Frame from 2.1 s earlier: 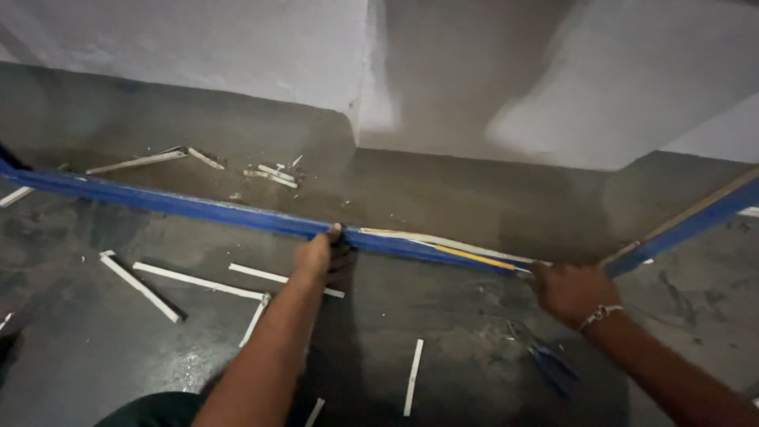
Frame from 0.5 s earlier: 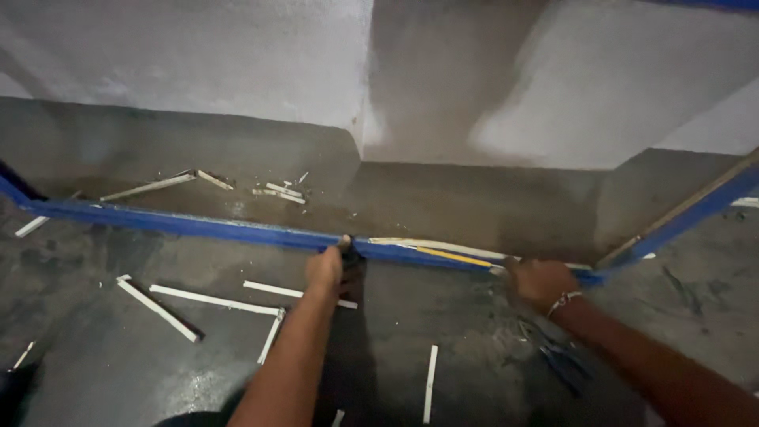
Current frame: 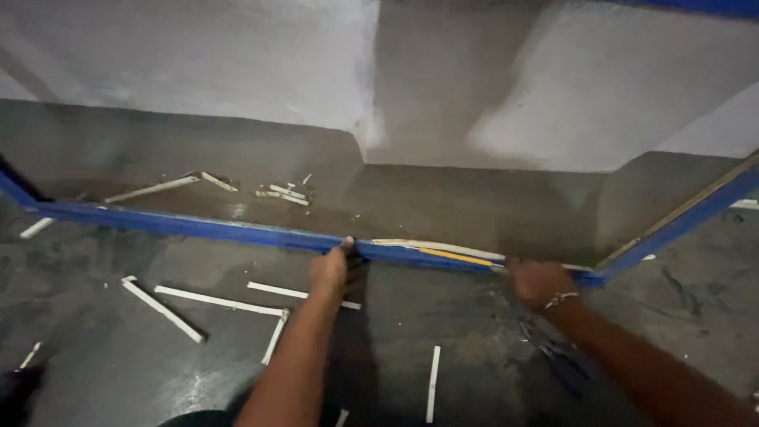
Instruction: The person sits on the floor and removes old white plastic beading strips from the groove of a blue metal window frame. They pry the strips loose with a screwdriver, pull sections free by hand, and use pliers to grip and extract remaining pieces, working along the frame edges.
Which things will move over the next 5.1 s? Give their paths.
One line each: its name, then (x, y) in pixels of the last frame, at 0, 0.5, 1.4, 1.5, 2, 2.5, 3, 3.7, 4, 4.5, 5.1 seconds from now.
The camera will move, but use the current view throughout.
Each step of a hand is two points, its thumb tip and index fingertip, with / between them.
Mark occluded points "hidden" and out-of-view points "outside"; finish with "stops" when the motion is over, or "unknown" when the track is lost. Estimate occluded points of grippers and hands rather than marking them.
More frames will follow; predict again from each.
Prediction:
green-handled screwdriver with yellow shaft: (486, 262) (472, 259) (476, 253) (470, 246) (488, 258) (466, 292) (507, 301) (461, 303) (655, 267) (687, 323) (666, 259)
blue metal window frame with glass: (379, 128) (378, 129) (377, 125) (376, 126) (379, 126) (371, 143) (369, 146) (369, 147) (366, 142) (399, 135) (416, 146)
long white plastic beading strip: (441, 246) (441, 246) (441, 246) (441, 246) (441, 246) (441, 246) (441, 246) (441, 246) (619, 269) (571, 245) (577, 292)
left hand: (350, 241)/(353, 251) (352, 237)/(355, 251) (350, 237)/(355, 252) (351, 237)/(354, 254) (351, 241)/(356, 253) (350, 265)/(354, 276) (349, 265)/(356, 276) (350, 262)/(358, 277) (346, 259)/(353, 273) (428, 276)/(398, 282) (576, 304)/(592, 289)
right hand: (503, 273)/(513, 264) (484, 277)/(517, 284) (495, 263)/(516, 265) (487, 251)/(502, 251) (505, 277)/(536, 272) (485, 304)/(499, 306) (519, 316)/(544, 326) (475, 312)/(482, 312) (615, 277)/(591, 291) (645, 303)/(633, 318) (614, 280)/(614, 279)

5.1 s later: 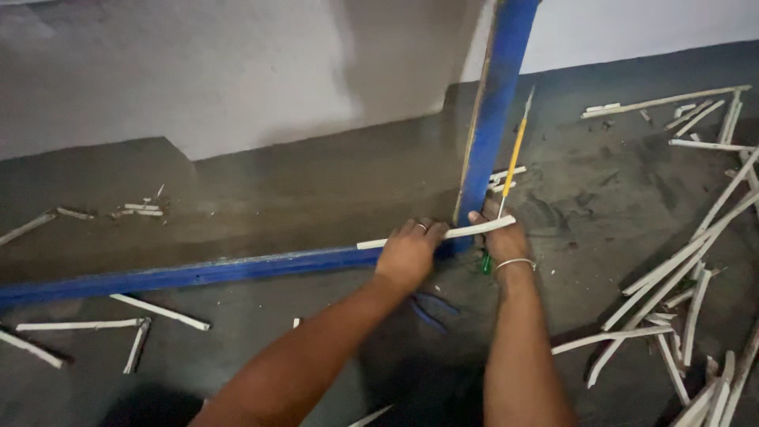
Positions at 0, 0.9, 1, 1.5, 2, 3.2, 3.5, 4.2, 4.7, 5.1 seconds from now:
green-handled screwdriver with yellow shaft: (509, 180) (595, 175) (572, 181) (535, 232) (438, 206) (429, 209) (420, 212) (397, 153) (404, 149) (414, 144)
blue metal window frame with glass: (225, 130) (204, 146) (208, 144) (199, 118) (210, 134) (217, 144) (215, 145) (191, 131) stops
blue-handled pliers: (427, 306) (427, 306) (427, 306) (427, 306) (427, 306) (427, 306) (427, 306) (427, 306) (435, 284) (655, 7)
long white plastic beading strip: (436, 235) (397, 323) stops
left hand: (430, 246)/(443, 228) (326, 283)/(302, 250) (312, 274)/(303, 248) (294, 249)/(282, 229) (294, 251)/(284, 232) (323, 249)/(316, 231) (323, 247)/(317, 230) (428, 138)/(429, 144) (428, 145)/(434, 143) (431, 147)/(440, 143)
right hand: (468, 214)/(470, 213) (515, 216)/(544, 189) (510, 217)/(531, 197) (574, 221)/(593, 205) (475, 198)/(498, 185) (461, 200)/(486, 190) (440, 202)/(459, 190) (425, 227)/(437, 211) (438, 295)/(453, 280) (513, 63)/(518, 40)

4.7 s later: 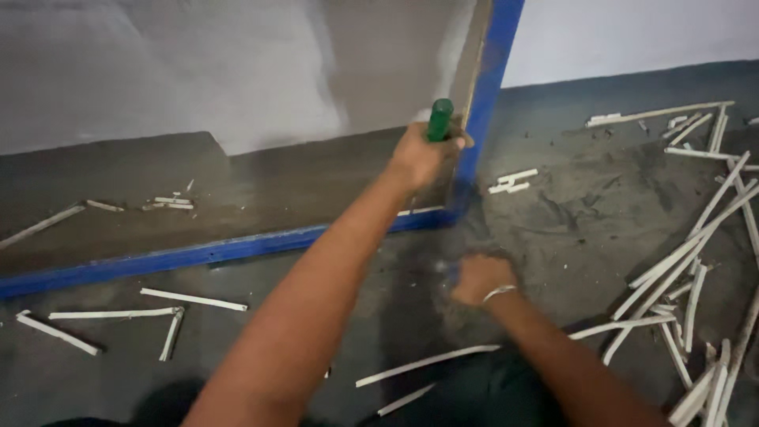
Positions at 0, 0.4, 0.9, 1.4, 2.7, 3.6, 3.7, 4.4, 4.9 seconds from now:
green-handled screwdriver with yellow shaft: (433, 148) (441, 144) (442, 143) (440, 140) (431, 144) (452, 178) (453, 196) (491, 241) (494, 273)
blue metal window frame with glass: (237, 125) (237, 125) (237, 125) (237, 125) (245, 132) (249, 140) (248, 138) (251, 133) (257, 137)
blue-handled pliers: (457, 275) (686, 28) (494, 86) (579, 14) hidden (529, 288) stops
left hand: (460, 144)/(465, 143) (461, 147)/(469, 143) (460, 145)/(468, 142) (465, 133)/(464, 137) (344, 243)/(337, 218) (326, 238)/(334, 213) (326, 236)/(335, 213) (328, 240)/(332, 219) (327, 241)/(323, 240)
right hand: (458, 287)/(471, 273) (556, 70)/(560, 52) (535, 108)/(525, 81) (526, 92)/(532, 75) (525, 278)/(545, 264) (445, 150)/(462, 152) (452, 172)/(460, 173) (533, 275)/(515, 239) (532, 308)/(524, 286)

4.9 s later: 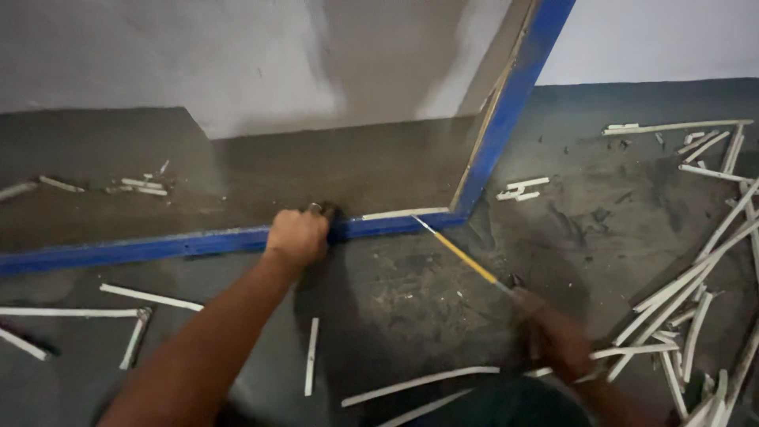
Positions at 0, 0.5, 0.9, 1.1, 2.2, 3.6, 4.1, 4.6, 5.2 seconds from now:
green-handled screwdriver with yellow shaft: (492, 280) (506, 274) (488, 204) (484, 230) (497, 209) (498, 216) (523, 243) (475, 293) (484, 292)
left hand: (318, 239)/(314, 236) (316, 233)/(313, 230) (322, 239)/(326, 212) (320, 238)/(327, 216) (323, 236)/(330, 222) (321, 235)/(318, 233) (320, 240)/(327, 220) (386, 216)/(359, 181) (395, 216)/(372, 191)
right hand: (533, 323)/(526, 299) (544, 309)/(533, 292) (525, 208)/(535, 213) (511, 237)/(499, 228) (525, 212)/(535, 216) (528, 218)/(531, 203) (564, 252)/(556, 257) (506, 317)/(488, 308) (506, 320)/(506, 311)

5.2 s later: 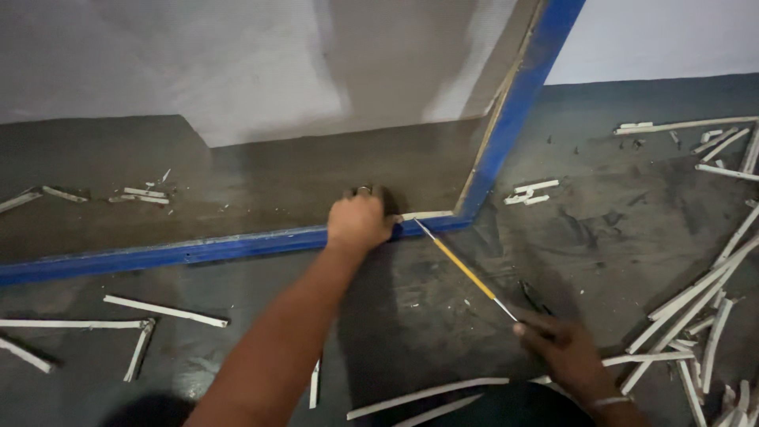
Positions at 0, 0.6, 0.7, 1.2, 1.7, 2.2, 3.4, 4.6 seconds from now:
green-handled screwdriver with yellow shaft: (491, 295) (505, 274) (512, 266) (504, 247) (527, 208) (512, 237) (478, 233) (485, 195)
blue metal window frame with glass: (249, 125) (252, 127) (255, 127) (261, 133) (265, 129) (253, 126) (254, 121) (266, 89)
short white plastic beading strip: (415, 216) (415, 216) (415, 216) (415, 216) (415, 216) (415, 216) (415, 216) (394, 198)
left hand: (399, 220)/(375, 195) (399, 222)/(376, 193) (398, 221)/(376, 195) (399, 223)/(378, 195) (397, 228)/(378, 198) (394, 222)/(374, 204) (373, 235)/(372, 210) (389, 182)/(387, 186)
right hand: (514, 326)/(514, 316) (537, 310)/(537, 294) (544, 299)/(541, 287) (544, 278)/(543, 263) (592, 209)/(569, 200) (572, 254)/(575, 245) (494, 240)/(487, 228) (462, 205)/(477, 183)

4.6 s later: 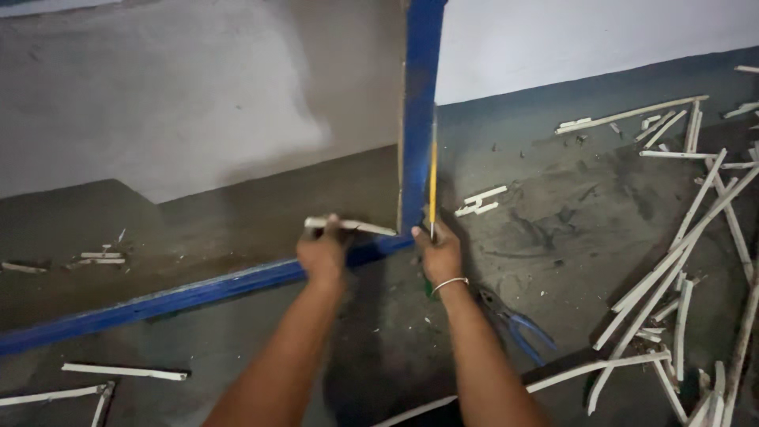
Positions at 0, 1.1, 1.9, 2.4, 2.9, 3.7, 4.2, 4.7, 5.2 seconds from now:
green-handled screwdriver with yellow shaft: (432, 211) outside outside outside (536, 91) (155, 413) (80, 391) (153, 330) (166, 320)
blue metal window frame with glass: (202, 142) outside (6, 119) (120, 96) (165, 128) (140, 221) stops
blue-handled pliers: (516, 323) (516, 323) (516, 323) (516, 323) (516, 323) (497, 319) (486, 317) (412, 312) (402, 320)
short white plastic beading strip: (350, 225) hidden (353, 335) stops
left hand: (338, 211)/(338, 215) (108, 300)/(142, 308) outside unknown
right hand: (411, 223)/(423, 201) outside unknown

